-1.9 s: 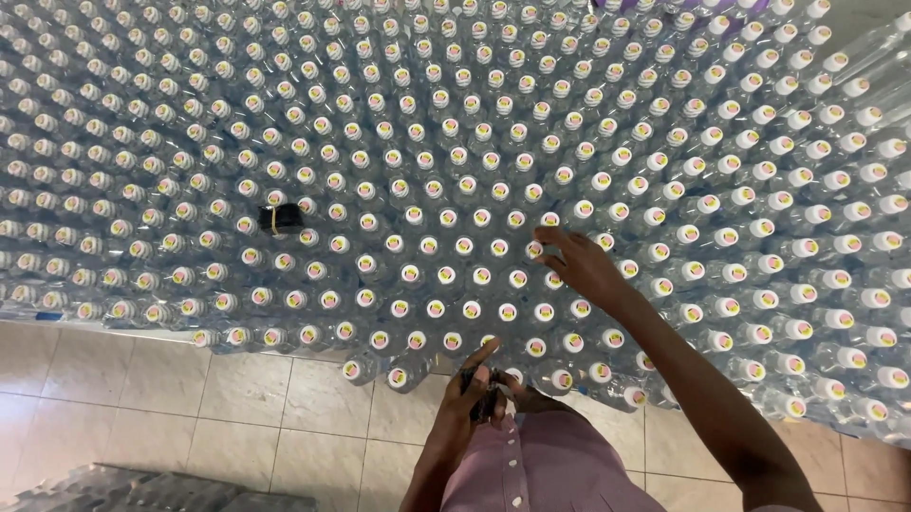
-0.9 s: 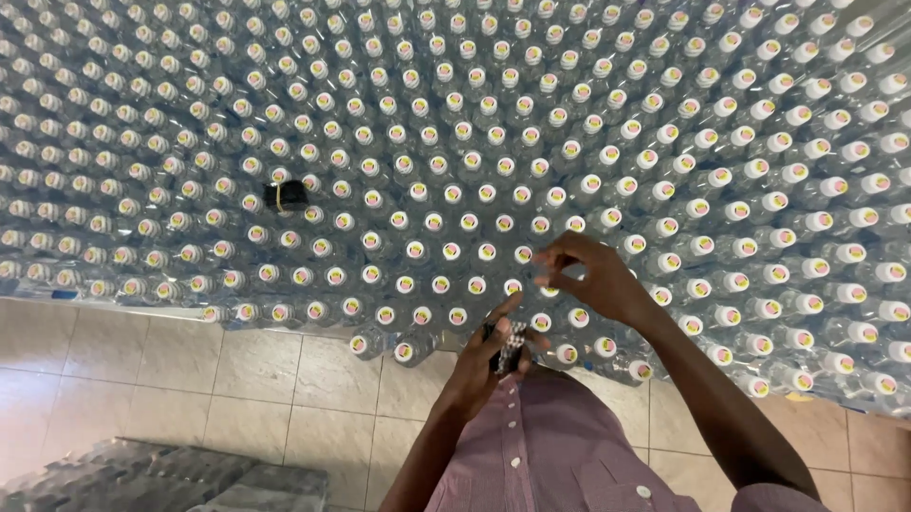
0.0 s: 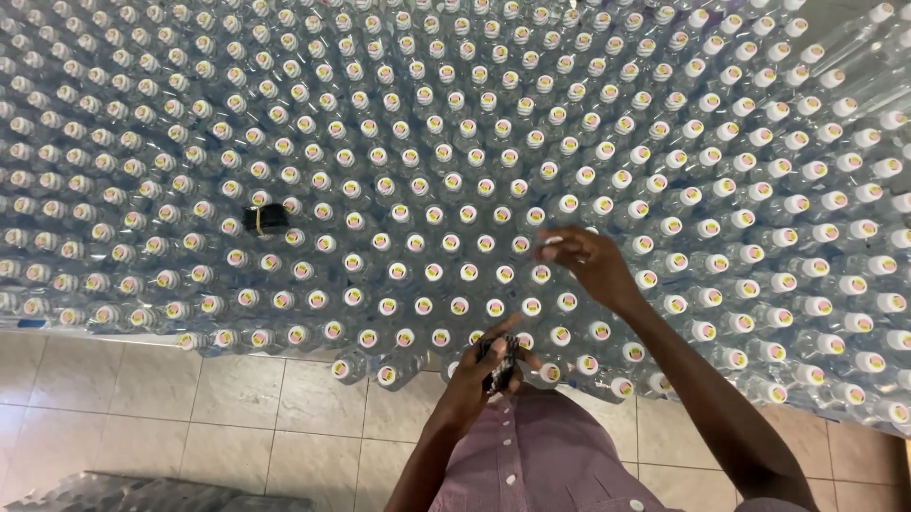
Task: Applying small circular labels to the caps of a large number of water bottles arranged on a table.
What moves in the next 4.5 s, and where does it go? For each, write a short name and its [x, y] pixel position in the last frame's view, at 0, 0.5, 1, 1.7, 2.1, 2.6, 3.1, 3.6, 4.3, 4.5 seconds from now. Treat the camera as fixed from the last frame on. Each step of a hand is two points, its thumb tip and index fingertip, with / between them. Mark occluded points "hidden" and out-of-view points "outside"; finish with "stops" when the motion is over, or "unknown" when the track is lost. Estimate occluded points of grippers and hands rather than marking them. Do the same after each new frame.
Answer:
bundle of clear printed cap seals: [498, 366] [474, 379] [469, 383] [496, 371] [517, 369] [494, 376] [478, 373] [468, 382] [459, 397] [450, 404]
clear cap seal: [545, 249] [535, 215] [535, 215] hidden hidden hidden hidden hidden hidden hidden
clear cap seal: hidden hidden hidden hidden hidden [574, 187] [567, 202] stops
left hand: [500, 338]/[518, 314] [473, 353]/[488, 326] [466, 356]/[484, 329] [496, 345]/[508, 310] [532, 351]/[545, 330] [497, 349]/[515, 321] [482, 349]/[498, 323] [471, 355]/[489, 328] [461, 371]/[481, 341] [451, 382]/[474, 349]
right hand: [546, 254]/[540, 237] [535, 220]/[533, 206] [536, 225]/[530, 198] [513, 341]/[505, 313] [535, 354]/[528, 336] [577, 183]/[568, 172] [568, 208]/[568, 195] [570, 211]/[562, 192] stops

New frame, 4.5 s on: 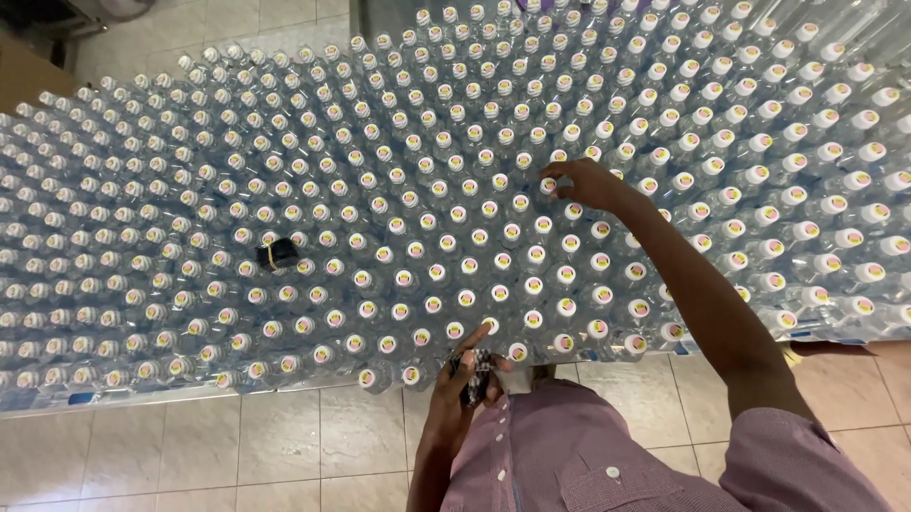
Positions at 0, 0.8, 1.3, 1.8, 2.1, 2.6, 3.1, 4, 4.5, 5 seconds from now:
bundle of clear printed cap seals: [475, 377] [575, 339] [633, 284] [592, 309] [570, 312] [572, 312] [582, 304] [592, 291] [572, 295] [562, 299]
clear cap seal: hidden hidden [627, 229] [563, 143] [562, 152] [560, 152] [567, 147] hidden hidden hidden
clear cap seal: hidden hidden hidden hidden hidden hidden hidden [601, 234] [576, 117] [576, 125]
left hand: [471, 354]/[488, 325] [593, 322]/[595, 295] [630, 251]/[634, 238] [582, 282]/[581, 266] [560, 284]/[562, 268] [566, 284]/[567, 265] [576, 274]/[570, 257] [593, 267]/[592, 245] [567, 273]/[569, 255] [553, 278]/[560, 261]
right hand: [557, 194]/[539, 175] [591, 327]/[578, 312] [641, 232]/[621, 228] [563, 136]/[553, 132] [570, 157]/[563, 149] [571, 155]/[551, 144] [578, 166]/[563, 150] [613, 235]/[600, 224] [574, 109]/[567, 102] [576, 134]/[577, 117]

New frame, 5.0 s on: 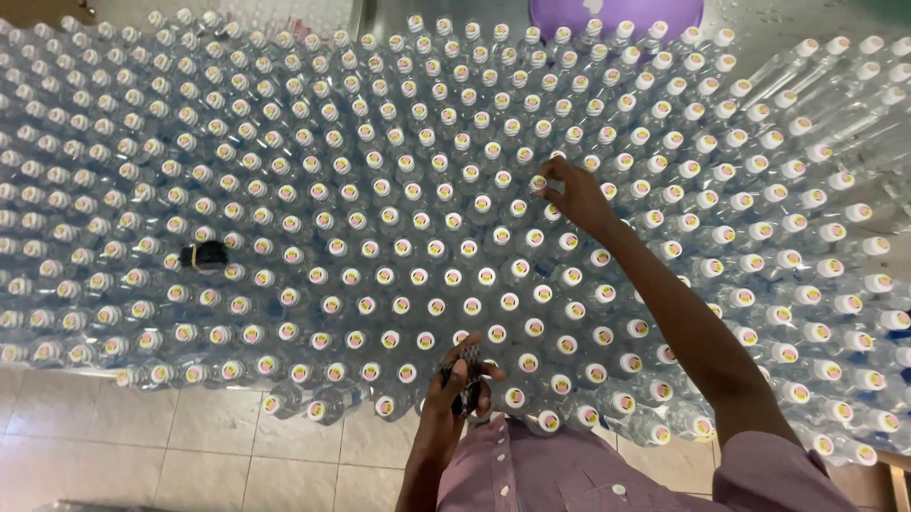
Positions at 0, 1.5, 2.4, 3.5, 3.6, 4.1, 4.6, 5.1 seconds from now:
bundle of clear printed cap seals: [468, 381] [497, 407] [740, 446] [702, 419] [683, 426] [547, 477] [526, 455] [513, 438]
clear cap seal: hidden hidden hidden hidden hidden hidden [548, 430] [584, 177]
left hand: [461, 360]/[479, 335] [502, 392]/[520, 365] [755, 431]/[734, 398] [703, 399]/[698, 372] [690, 408]/[681, 371] [566, 468]/[581, 418] [530, 442]/[554, 408] [507, 416]/[530, 381]
right hand: [538, 192]/[542, 176] [606, 280]/[602, 253] outside [893, 305]/[889, 278] [829, 369]/[822, 342] [574, 472]/[570, 445] [566, 425]/[551, 402] [582, 173]/[583, 163]

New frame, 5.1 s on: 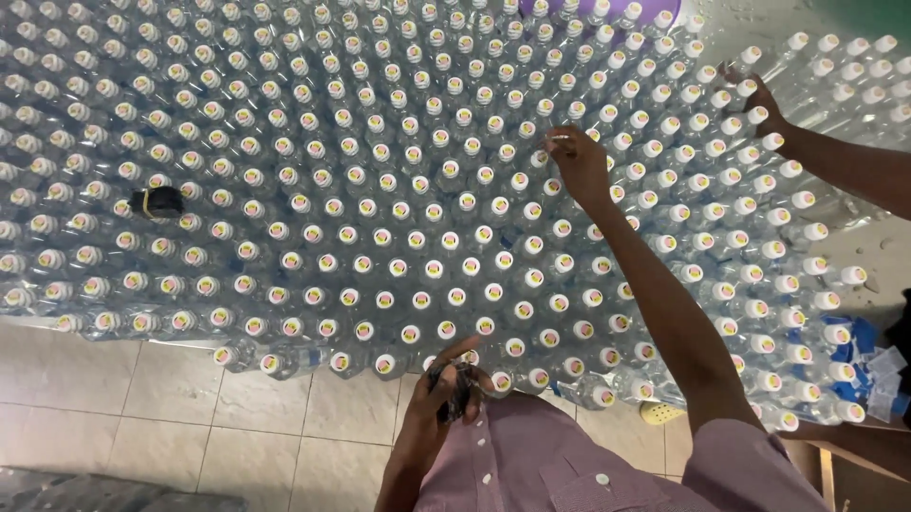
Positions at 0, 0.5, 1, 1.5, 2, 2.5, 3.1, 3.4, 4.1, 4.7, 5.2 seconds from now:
bundle of clear printed cap seals: [457, 391] [451, 382] [456, 378] [477, 366] [489, 366] [452, 374] [443, 383] [445, 383] [469, 367] [497, 364] [470, 362]
left hand: [452, 368]/[479, 339] [442, 358]/[465, 335] [451, 355]/[473, 331] [483, 343]/[485, 302] [503, 349]/[507, 313] [453, 347]/[463, 310] [435, 357]/[451, 324] [439, 356]/[454, 325] [465, 338]/[477, 304] [512, 349]/[521, 320] [469, 333]/[484, 309]
right hand: [548, 144]/[550, 134] [539, 160]/[544, 156] [543, 165]/[538, 146] [508, 335]/[489, 302] [504, 349]/[494, 334] [531, 166]/[527, 150] [517, 185]/[526, 174] [518, 185]/[515, 163] [500, 325]/[495, 294] [512, 354]/[502, 328] [564, 168]/[561, 160]

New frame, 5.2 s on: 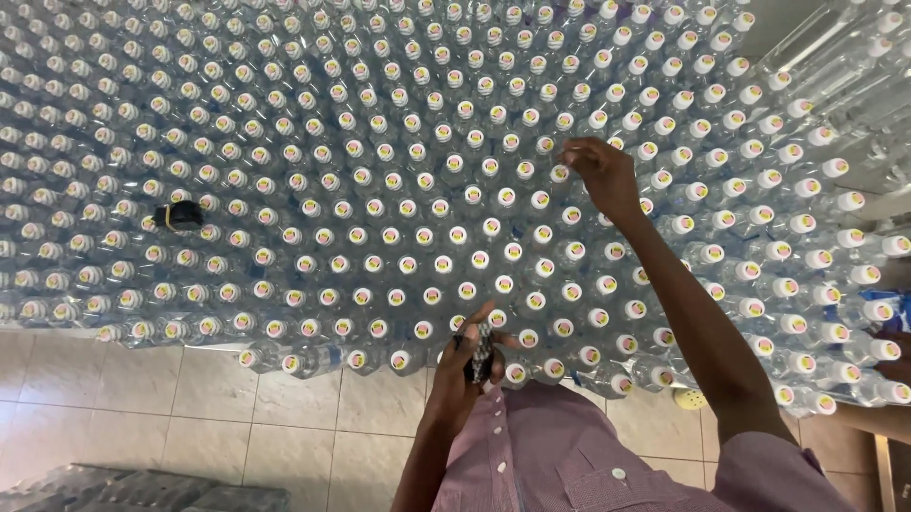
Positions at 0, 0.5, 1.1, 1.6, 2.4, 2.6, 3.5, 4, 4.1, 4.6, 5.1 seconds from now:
bundle of clear printed cap seals: [478, 356] [463, 354] [499, 337] [485, 362] [396, 365] [387, 354] [415, 336] [434, 331] [449, 338] [459, 338] [445, 336]
clear cap seal: hidden hidden hidden hidden hidden hidden hidden hidden hidden [472, 306] [533, 183]
left hand: [474, 327]/[491, 302] [447, 331]/[473, 311] [484, 317]/[504, 295] [490, 340]/[511, 339] [388, 339]/[427, 319] [374, 331]/[415, 311] [408, 313]/[441, 296] [427, 308]/[451, 288] [446, 316]/[469, 293] [465, 314]/[490, 299] [444, 310]/[470, 293]
right hand: [567, 154]/[564, 145] [558, 182]/[565, 165] [561, 193]/[559, 164] [496, 346]/[489, 325] [501, 192]/[497, 178] [498, 191]/[495, 179] [499, 203]/[499, 185] [478, 283]/[479, 252] [464, 326]/[461, 296] [479, 313]/[473, 298] [541, 184]/[530, 166]

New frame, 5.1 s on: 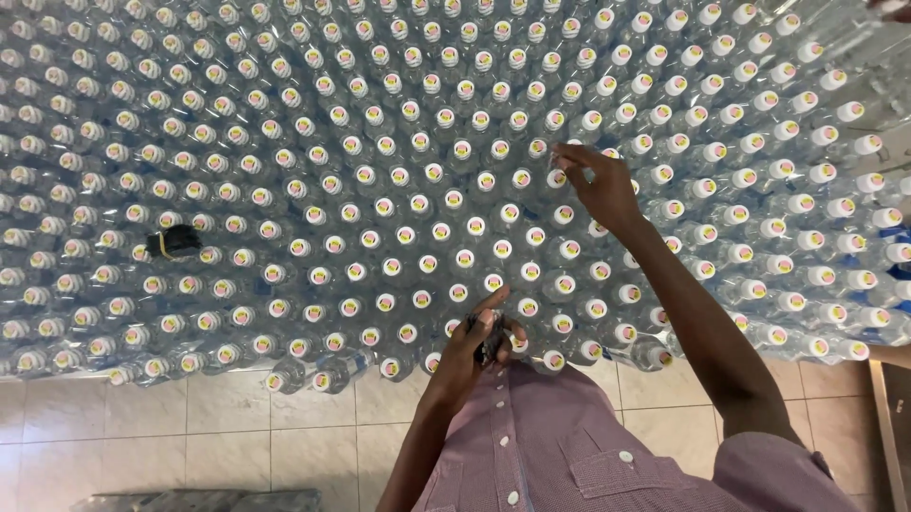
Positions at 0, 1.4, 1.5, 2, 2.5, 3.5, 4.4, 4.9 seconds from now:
bundle of clear printed cap seals: [490, 337] [511, 344] [498, 350] [396, 375] [400, 367] [479, 350] [459, 334] [454, 341]
clear cap seal: hidden hidden [508, 325] [472, 223] [473, 223] hidden hidden hidden
left hand: [488, 311]/[507, 288] [523, 326]/[529, 297] [509, 327]/[520, 302] [381, 352]/[410, 316] [382, 341]/[421, 313] [492, 337]/[511, 306] [455, 308]/[468, 279] [450, 313]/[466, 283]
right hand: [564, 163]/[552, 145] [529, 333]/[516, 309] [520, 326]/[510, 305] [472, 219]/[467, 203] [471, 232]/[464, 202] [495, 334]/[480, 314] [525, 208]/[513, 189] [515, 222]/[508, 205]

